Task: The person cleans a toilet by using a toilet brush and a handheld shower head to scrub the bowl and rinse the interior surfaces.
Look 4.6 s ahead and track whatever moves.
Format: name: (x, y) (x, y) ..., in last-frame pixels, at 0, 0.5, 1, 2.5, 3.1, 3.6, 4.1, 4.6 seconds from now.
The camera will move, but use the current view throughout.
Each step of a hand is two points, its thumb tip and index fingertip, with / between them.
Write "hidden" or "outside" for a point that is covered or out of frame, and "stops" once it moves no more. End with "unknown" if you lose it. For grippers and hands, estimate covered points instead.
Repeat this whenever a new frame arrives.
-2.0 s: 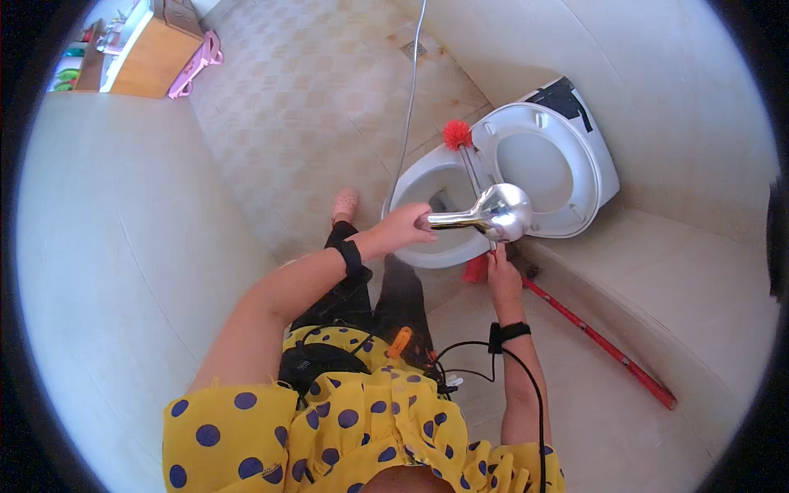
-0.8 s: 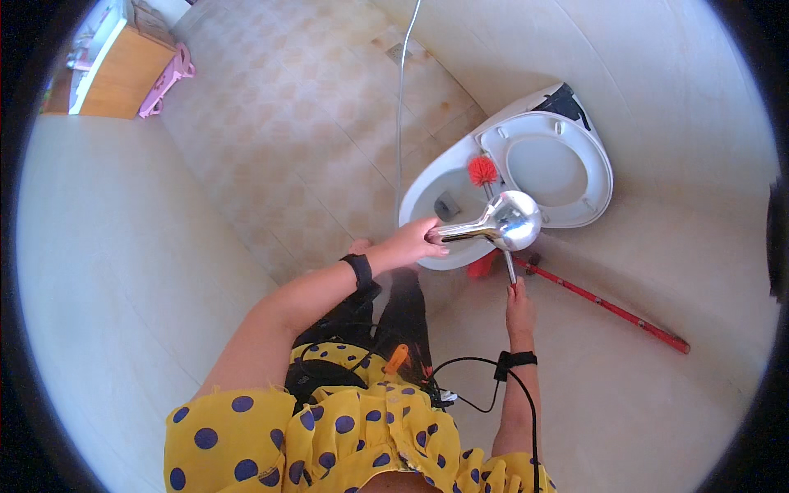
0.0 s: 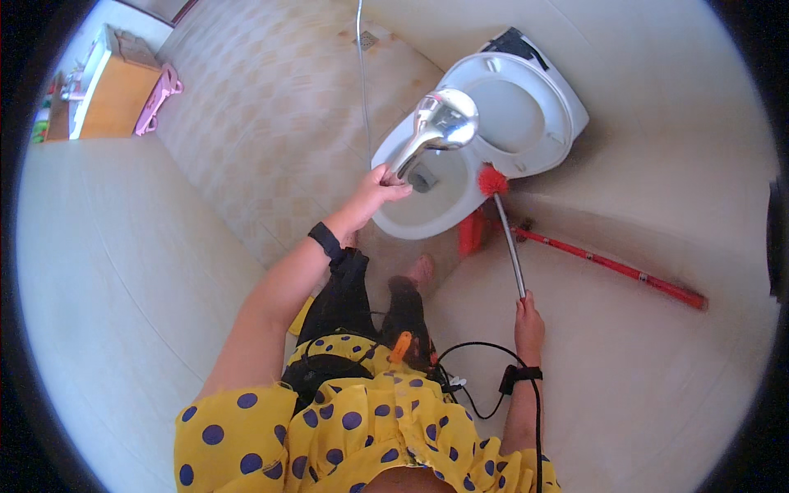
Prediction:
chrome handheld shower head: (432, 132) (448, 136) (455, 146) (531, 183) (481, 154) (440, 152) (429, 151) (434, 158)
red toilet brush with metal handle: (509, 238) (497, 250) (478, 264) (512, 258) (490, 272) (450, 211) (458, 195) (471, 215)
left hand: (411, 187)/(399, 183) (425, 192)/(416, 185) (430, 206)/(420, 194) (482, 244)/(469, 230) (442, 215)/(429, 204) (414, 217)/(401, 209) (406, 216)/(392, 211) (408, 219)/(395, 213)
right hand: (521, 303)/(530, 292) (494, 311)/(503, 303) (479, 316)/(485, 309) (499, 323)/(512, 312) (484, 335)/(495, 323) (466, 255)/(471, 245) (465, 236)/(470, 232) (475, 268)/(479, 263)

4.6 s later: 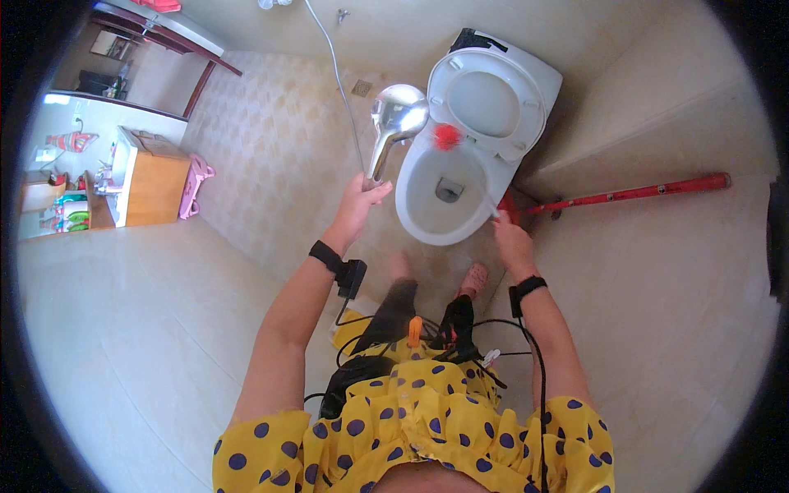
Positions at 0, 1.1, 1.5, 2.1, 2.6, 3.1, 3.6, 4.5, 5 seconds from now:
chrome handheld shower head: (391, 127) (403, 138) (409, 149) (406, 146) stops
red toilet brush with metal handle: (472, 177) (456, 182) (475, 225) (483, 196) (491, 174) (458, 174) (486, 202) (470, 209) (453, 212)
left hand: (389, 185)/(381, 186) (398, 192)/(390, 192) (400, 201)/(393, 204) (402, 200)/(398, 202) (398, 196)/(393, 201) stops
right hand: (496, 226)/(501, 222) (477, 221)/(481, 219) (511, 255)/(515, 252) (501, 217)/(508, 218) (514, 199)/(518, 199) (471, 206)/(474, 210) (510, 235)/(513, 233) (492, 243)/(496, 239) (478, 243)/(482, 244)

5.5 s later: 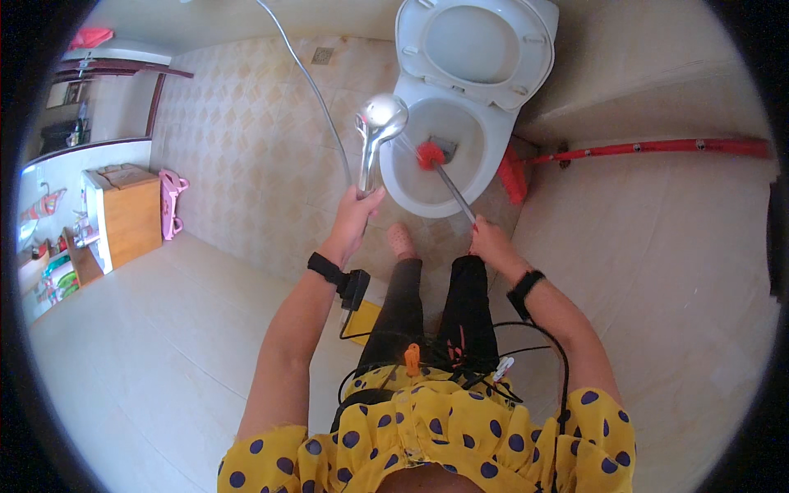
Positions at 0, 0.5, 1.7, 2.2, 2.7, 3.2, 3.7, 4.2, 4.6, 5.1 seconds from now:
chrome handheld shower head: (376, 133) (379, 133) (394, 135) (454, 164) (469, 225) (427, 209) (423, 172) (365, 131) (335, 93) (334, 87)
red toilet brush with metal handle: (452, 189) (439, 182) (426, 187) (468, 248) (460, 268) (454, 254) (410, 152) (404, 215) (469, 182) (473, 155)
left hand: (382, 191)/(375, 196) (384, 191)/(376, 195) (388, 193)/(379, 193) (406, 200)/(401, 184) (422, 201)/(430, 197) (374, 206)/(382, 196) (375, 211)/(369, 196) (341, 198)/(337, 188) (333, 178)/(328, 175) (334, 177)/(331, 167)
right hand: (473, 224)/(476, 220) (465, 229)/(470, 222) (452, 232)/(453, 229) (493, 314)/(498, 300) (481, 326)/(485, 311) (482, 318)/(487, 299) (463, 207)/(464, 188) (456, 256)/(459, 241) (507, 267)/(516, 243) (502, 222)/(507, 206)

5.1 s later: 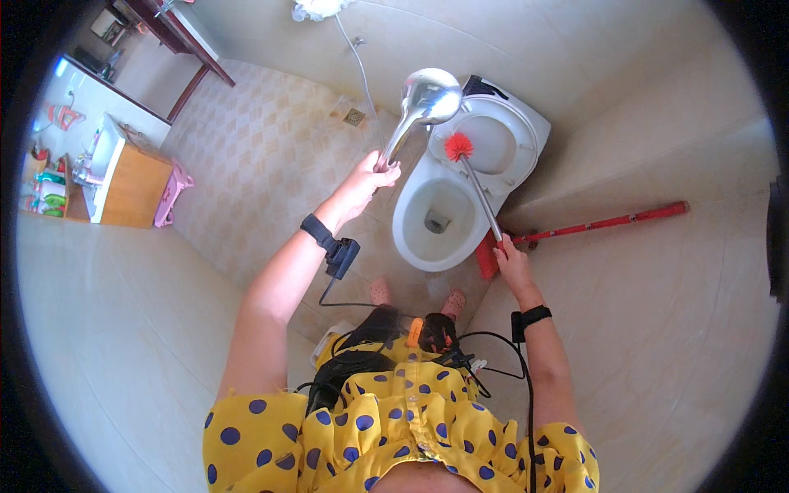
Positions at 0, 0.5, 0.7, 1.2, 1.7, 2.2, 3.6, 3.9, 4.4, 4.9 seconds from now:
chrome handheld shower head: (418, 111) (414, 108) (403, 104) (418, 96) (410, 100) (444, 118) (487, 118) (565, 100) (578, 78) (528, 145)
red toilet brush with metal handle: (481, 195) (441, 228) (474, 209) (533, 231) (511, 219) (505, 246) (519, 246) (508, 275) (510, 265) (505, 271)
left hand: (398, 171)/(395, 166) (399, 171)/(390, 168) (391, 169)/(384, 166) (403, 162)/(400, 158) (394, 165)/(391, 160) (414, 176)/(408, 173) (449, 170)/(444, 165) (525, 156)/(518, 149) (554, 140)/(549, 133) (490, 189)/(486, 179)
right hand: (498, 249)/(502, 237) (473, 284)/(476, 270) (509, 295)/(516, 273) (536, 292)/(543, 283) (515, 283)/(523, 273) (501, 319)/(511, 309) (510, 312)/(519, 305) (496, 340)/(505, 333) (496, 325)/(506, 318) (493, 326)/(503, 320)

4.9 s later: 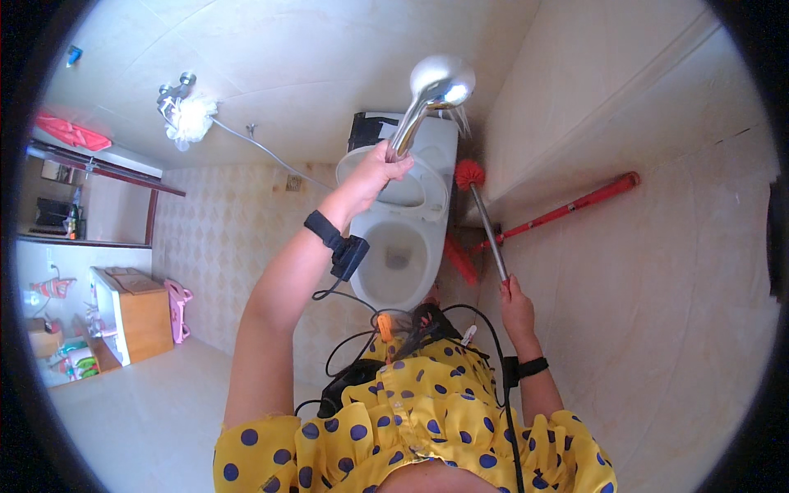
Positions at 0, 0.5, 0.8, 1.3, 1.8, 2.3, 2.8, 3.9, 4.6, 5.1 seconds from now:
chrome handheld shower head: (427, 99) (457, 83) (496, 108) (451, 111) (395, 68) (361, 67) (324, 98) (321, 136) (329, 148) (360, 164)
red toilet brush with metal handle: (488, 228) (484, 232) (485, 232) (486, 232) (494, 204) (495, 210) (471, 199) (477, 233) (461, 198) hidden
left hand: (413, 161)/(408, 154) (416, 138)/(403, 128) (410, 107)/(420, 91) (357, 73)/(373, 68) (309, 78)/(313, 61) (320, 126)/(313, 113) (317, 161)/(309, 158) (311, 193)/(304, 189) (313, 203)/(301, 203) (325, 211)/(317, 195)
right hand: (503, 286)/(511, 275) (502, 288)/(506, 292) (502, 287)/(507, 290) (500, 285)/(504, 288) (512, 280)/(513, 279) (515, 256)/(509, 263) (473, 191)/(472, 197) (503, 240)/(496, 239) (462, 185)/(462, 189) (455, 209)/(449, 206)

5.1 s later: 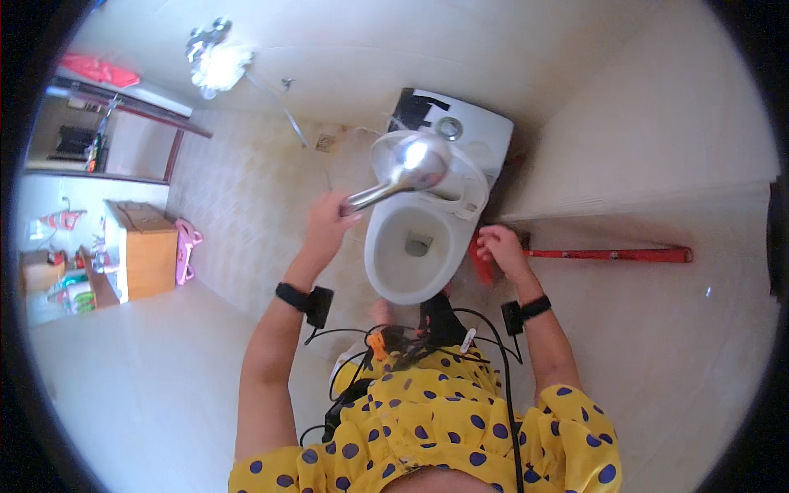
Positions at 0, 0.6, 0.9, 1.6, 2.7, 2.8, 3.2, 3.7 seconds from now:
chrome handheld shower head: (402, 175) (460, 274) (463, 330) (485, 345) (462, 359) (461, 354) (456, 339) (478, 327)
left hand: (354, 218)/(349, 199) (415, 268)/(419, 258) (386, 301)/(397, 279) (246, 311)/(244, 297) (239, 289)/(240, 277) (238, 290)/(238, 279) (242, 286)/(244, 275) (248, 292)/(250, 280)
right hand: (487, 237)/(482, 230) (459, 263)/(442, 262) (467, 310)/(460, 307) (480, 334)/(475, 335) (463, 347)/(458, 346) (462, 342)/(458, 341) (452, 329)/(448, 331) (471, 315)/(467, 317)

